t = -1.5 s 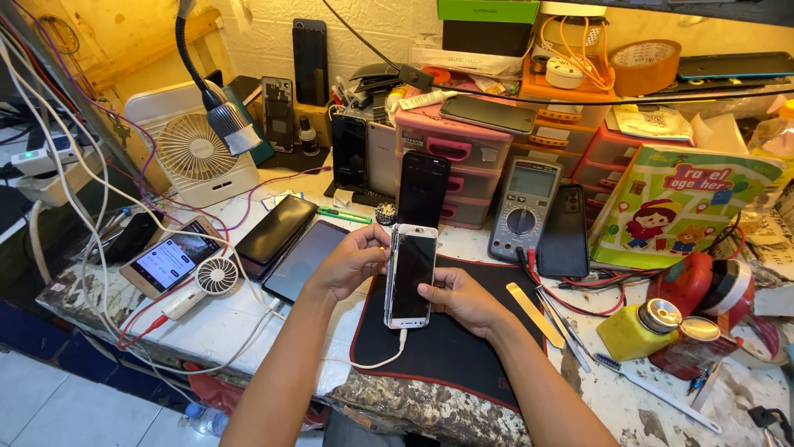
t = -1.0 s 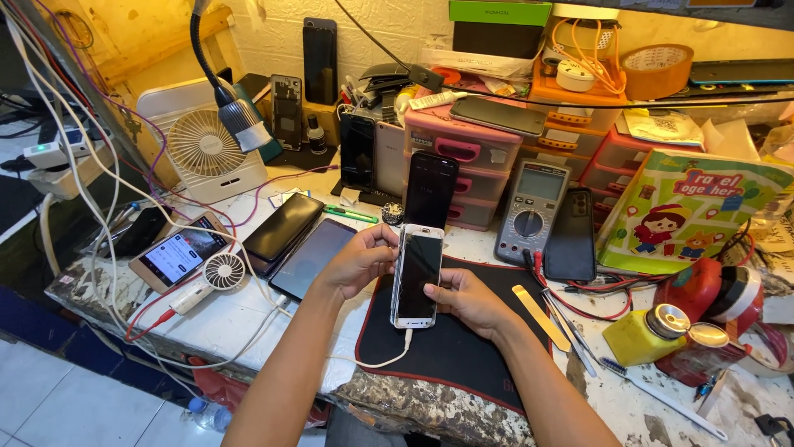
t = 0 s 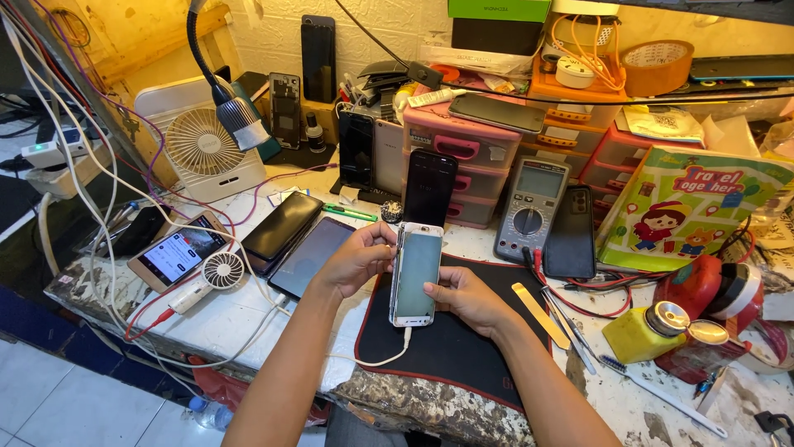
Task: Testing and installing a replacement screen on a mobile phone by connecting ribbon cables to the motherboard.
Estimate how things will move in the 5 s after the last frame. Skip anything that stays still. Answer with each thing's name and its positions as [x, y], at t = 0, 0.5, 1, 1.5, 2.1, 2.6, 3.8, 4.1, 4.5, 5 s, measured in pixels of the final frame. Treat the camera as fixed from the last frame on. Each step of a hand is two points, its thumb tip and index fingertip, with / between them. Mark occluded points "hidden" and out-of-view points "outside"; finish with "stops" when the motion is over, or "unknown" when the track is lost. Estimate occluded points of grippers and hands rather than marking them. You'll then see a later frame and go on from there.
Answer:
left hand: [397, 252]/[399, 242] [398, 253]/[399, 244] [397, 253]/[399, 244] [396, 253]/[399, 244] [397, 253]/[399, 243] [394, 256]/[403, 217] stops

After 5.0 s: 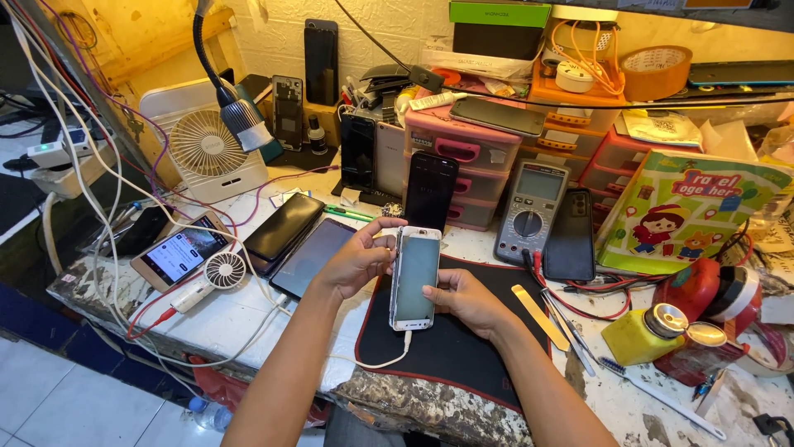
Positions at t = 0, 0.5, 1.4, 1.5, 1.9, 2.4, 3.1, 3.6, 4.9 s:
left hand: [393, 259]/[406, 223] [393, 258]/[406, 223] [395, 246]/[399, 228] [395, 247]/[398, 227] [393, 241]/[402, 223] [392, 257]/[404, 224] [392, 259]/[402, 226] stops

